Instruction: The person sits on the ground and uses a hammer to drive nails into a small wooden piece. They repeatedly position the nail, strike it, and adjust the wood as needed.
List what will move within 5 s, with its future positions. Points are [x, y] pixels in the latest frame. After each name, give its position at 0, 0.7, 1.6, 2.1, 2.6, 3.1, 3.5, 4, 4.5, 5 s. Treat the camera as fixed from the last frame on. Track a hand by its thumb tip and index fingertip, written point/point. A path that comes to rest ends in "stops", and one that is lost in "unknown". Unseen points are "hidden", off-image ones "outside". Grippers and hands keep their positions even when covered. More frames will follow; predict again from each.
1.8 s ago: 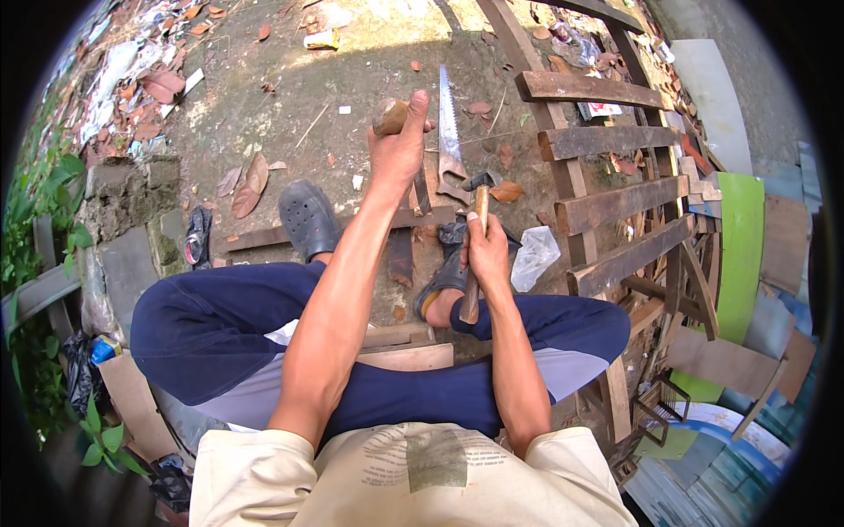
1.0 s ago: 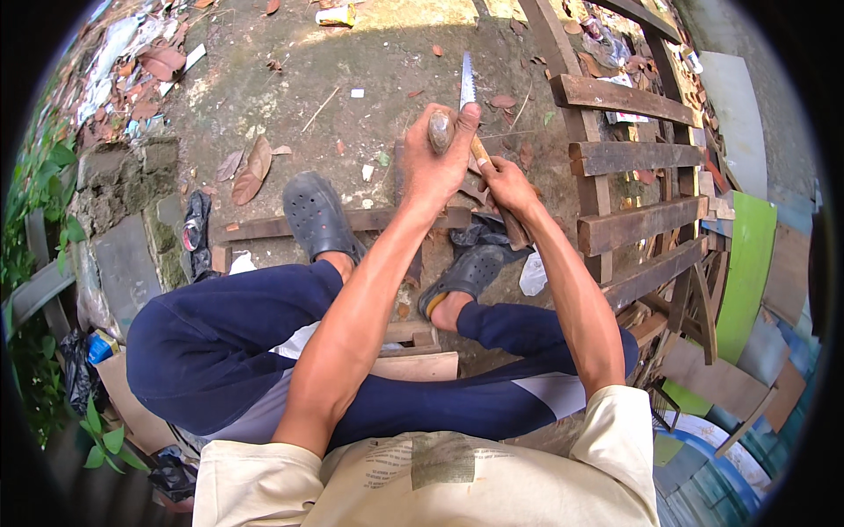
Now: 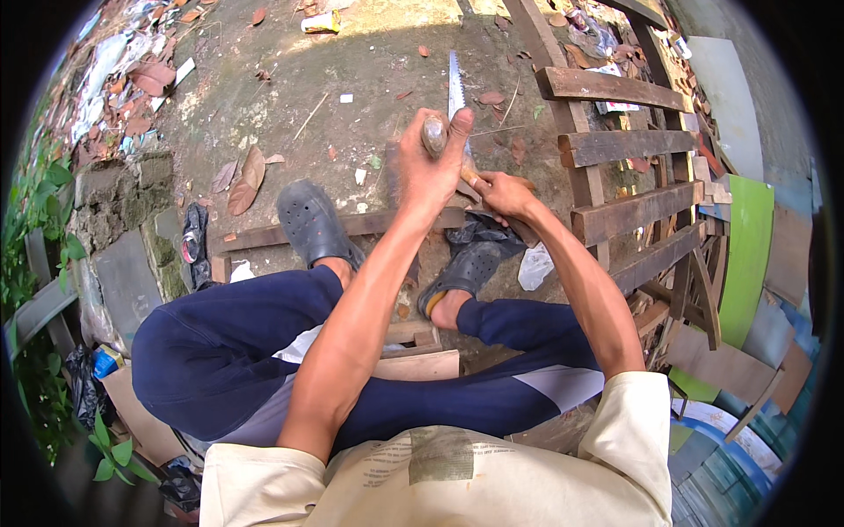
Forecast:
claw hammer with wooden handle: [481, 186] [486, 186] [531, 234] [566, 228] [590, 249] [577, 252] [575, 251] [575, 250] [577, 251] [582, 251]
chisel with wooden handle: [434, 140] [408, 163] [491, 218] [518, 224] [554, 241] [541, 246] stops
long dark notched wooden slat: [356, 225] [356, 225] [356, 225] [356, 225] [334, 227] [343, 234] [341, 232] [349, 233] [345, 224] [339, 242]
left hand: [469, 111]/[445, 139] [441, 120]/[437, 147] [553, 227]/[520, 156] [565, 248]/[536, 202] [417, 207]/[420, 193] [422, 229]/[417, 218] [411, 197]/[407, 204] [432, 220]/[426, 212] [407, 190]/[388, 195] [406, 250]/[374, 220]
right hand: [472, 178]/[471, 186] [481, 190]/[479, 199] [501, 234]/[504, 221] [520, 234]/[537, 213] [537, 244]/[564, 230] [525, 251]/[549, 235] [524, 250]/[549, 234] [524, 249]/[546, 233] [526, 250]/[551, 235] [529, 250]/[554, 236]

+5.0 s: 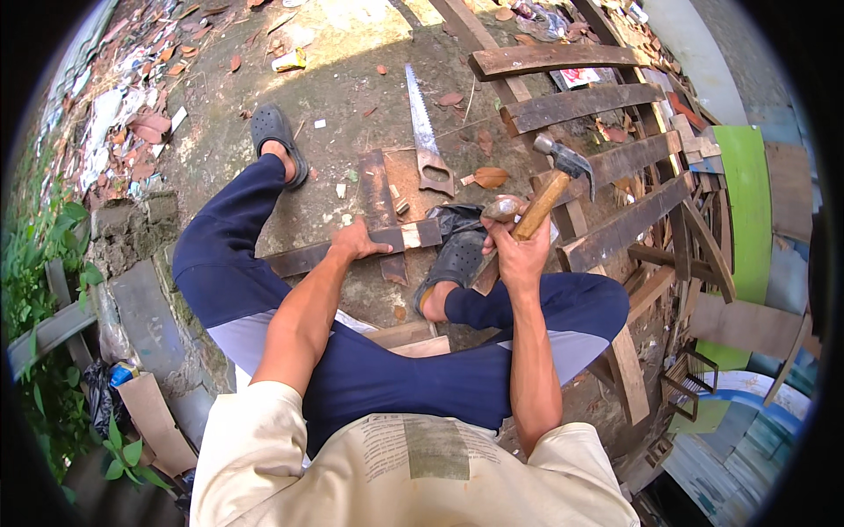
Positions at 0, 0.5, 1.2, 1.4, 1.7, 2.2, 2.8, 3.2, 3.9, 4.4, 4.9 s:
claw hammer with wooden handle: [539, 208] [550, 211] [560, 211] [559, 210] [552, 204] [528, 204] [548, 222] [530, 220] [529, 215] [529, 216] [509, 220]
chisel with wooden handle: [498, 212] [511, 209] [520, 206] [520, 206] [512, 201] [479, 215] [509, 213] [491, 209] [491, 207] [489, 209] [464, 214]
long dark notched wooden slat: [330, 253] [333, 251] [333, 241] [329, 239] [331, 240] [320, 243] [336, 240] stops
left hand: [391, 252]/[361, 230] [382, 244]/[378, 220] [378, 246]/[383, 221] [369, 239]/[374, 218] [374, 243]/[372, 217] [375, 248]/[383, 212] [386, 259]/[400, 226] [382, 265]/[402, 225] [380, 266]/[401, 226] [381, 265]/[402, 226] [389, 258]/[397, 225]
right hand: [485, 217]/[509, 200] [492, 215]/[520, 198] [505, 213]/[536, 201] [503, 212]/[534, 202] [495, 208]/[526, 196] [471, 221]/[505, 202] [493, 217]/[527, 205] [469, 215]/[511, 198] [469, 211]/[510, 196] [464, 213]/[506, 197] [448, 218]/[489, 199]

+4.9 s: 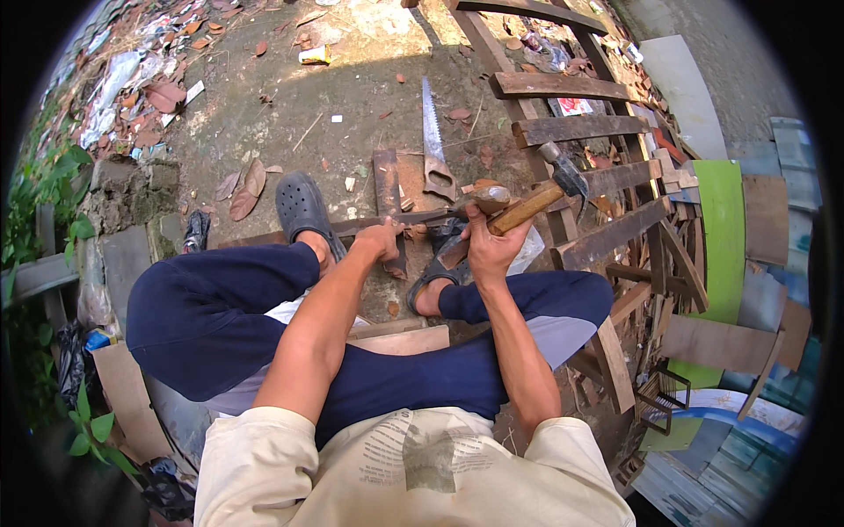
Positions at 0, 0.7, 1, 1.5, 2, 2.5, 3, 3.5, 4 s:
claw hammer with wooden handle: [522, 211] [512, 207] [563, 240] [569, 280] [526, 275] [512, 280] [524, 285] [524, 273] [526, 272]
chisel with wooden handle: [484, 203] [472, 203] [461, 207] [467, 214] [462, 219] [451, 221] [429, 222] [431, 150] [437, 170]
left hand: [391, 253]/[399, 224] [498, 231]/[498, 196] [475, 228]/[480, 212] [471, 237]/[479, 222] [465, 241]/[474, 222] [465, 243]/[474, 223] [442, 243]/[445, 225] [460, 146]/[440, 131] [471, 171]/[452, 167]
right hand: [470, 204]/[505, 193] [473, 215]/[493, 200] [544, 256]/[544, 245] [543, 297]/[548, 274] [519, 299]/[525, 289] [507, 306]/[515, 294] [514, 299]/[512, 298] [516, 283]/[503, 289] [518, 282]/[504, 281]

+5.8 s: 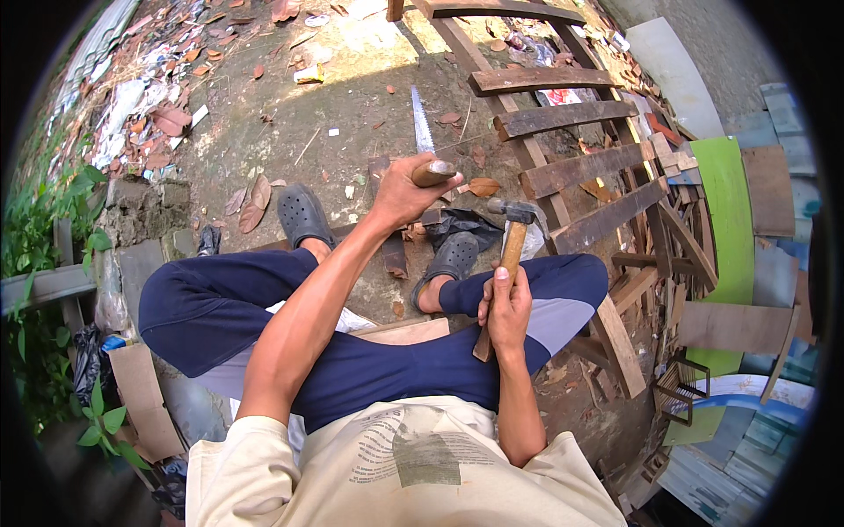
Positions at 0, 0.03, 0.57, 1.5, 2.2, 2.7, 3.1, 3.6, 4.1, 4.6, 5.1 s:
claw hammer with wooden handle: [510, 256] [510, 256] [511, 249] hidden [538, 238] [533, 226] [523, 244] [480, 242] [513, 246] [508, 255] [510, 255]
chisel with wooden handle: [429, 177] [428, 177] [430, 171] [431, 171] [434, 175] [434, 183] [432, 191] [427, 194] [423, 214] [416, 162] [426, 172]
left hand: [460, 180]/[442, 182] [461, 180]/[442, 182] [462, 176]/[445, 176] [463, 177]/[445, 176] [461, 185]/[450, 177] [456, 194]/[444, 187] [457, 199]/[443, 195] [454, 203]/[443, 197] [446, 219]/[435, 217] [448, 162]/[434, 166] [455, 174]/[438, 177]

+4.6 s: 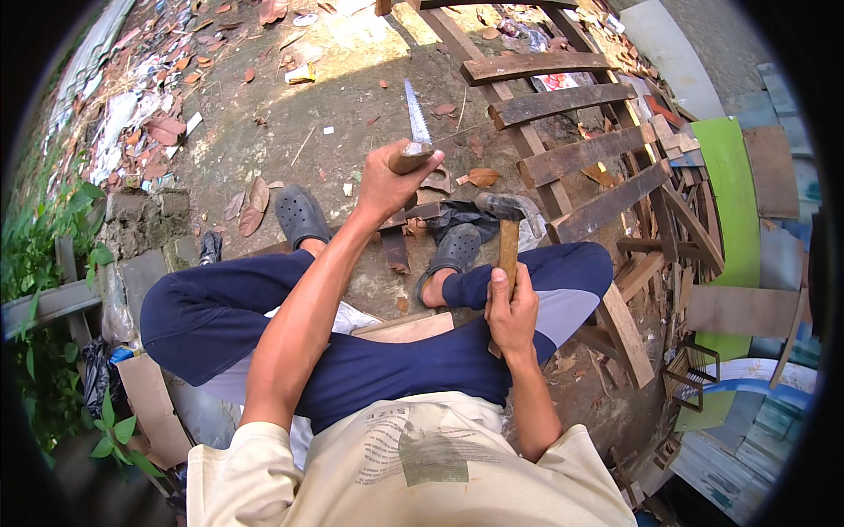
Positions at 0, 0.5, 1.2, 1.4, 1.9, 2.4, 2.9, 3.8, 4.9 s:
claw hammer with wooden handle: [508, 253] [510, 253] [510, 253] [508, 253] [513, 251] [520, 249] [476, 251] [508, 248] [507, 224]
chisel with wooden handle: [409, 162] [419, 172] [421, 175] [420, 175] [422, 176] [434, 193] [419, 201] [407, 169] [404, 156]
left hand: [441, 161]/[427, 166] [449, 173]/[432, 176] [451, 180]/[437, 180] [451, 179]/[437, 180] [451, 182]/[438, 179] [457, 204]/[449, 195] [443, 211]/[439, 200] [434, 166]/[427, 164] [446, 144]/[434, 161]

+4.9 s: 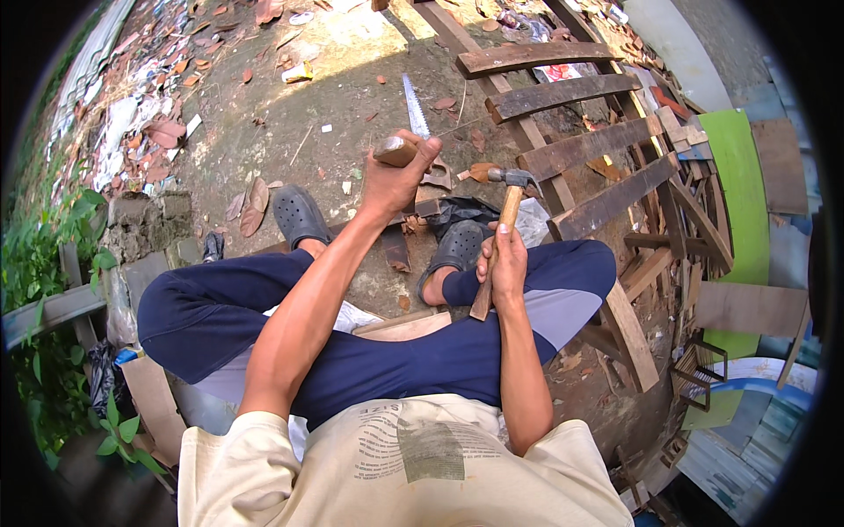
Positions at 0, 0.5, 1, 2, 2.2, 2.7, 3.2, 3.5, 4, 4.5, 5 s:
claw hammer with wooden handle: [506, 221] [507, 221] [507, 221] [521, 203] [523, 203] [514, 213] stops
chisel with wooden handle: [394, 154] [395, 156] [394, 156] [410, 164] [422, 171] stops
left hand: [437, 141]/[426, 158] [439, 143]/[428, 160] [438, 144]/[427, 160] [453, 166]/[438, 175] [465, 172]/[451, 182] stops
right hand: [505, 223]/[489, 227] [505, 223]/[489, 227] [504, 222]/[488, 228] [510, 219]/[500, 219] [503, 234]/[507, 220] [498, 243]/[499, 232] stops

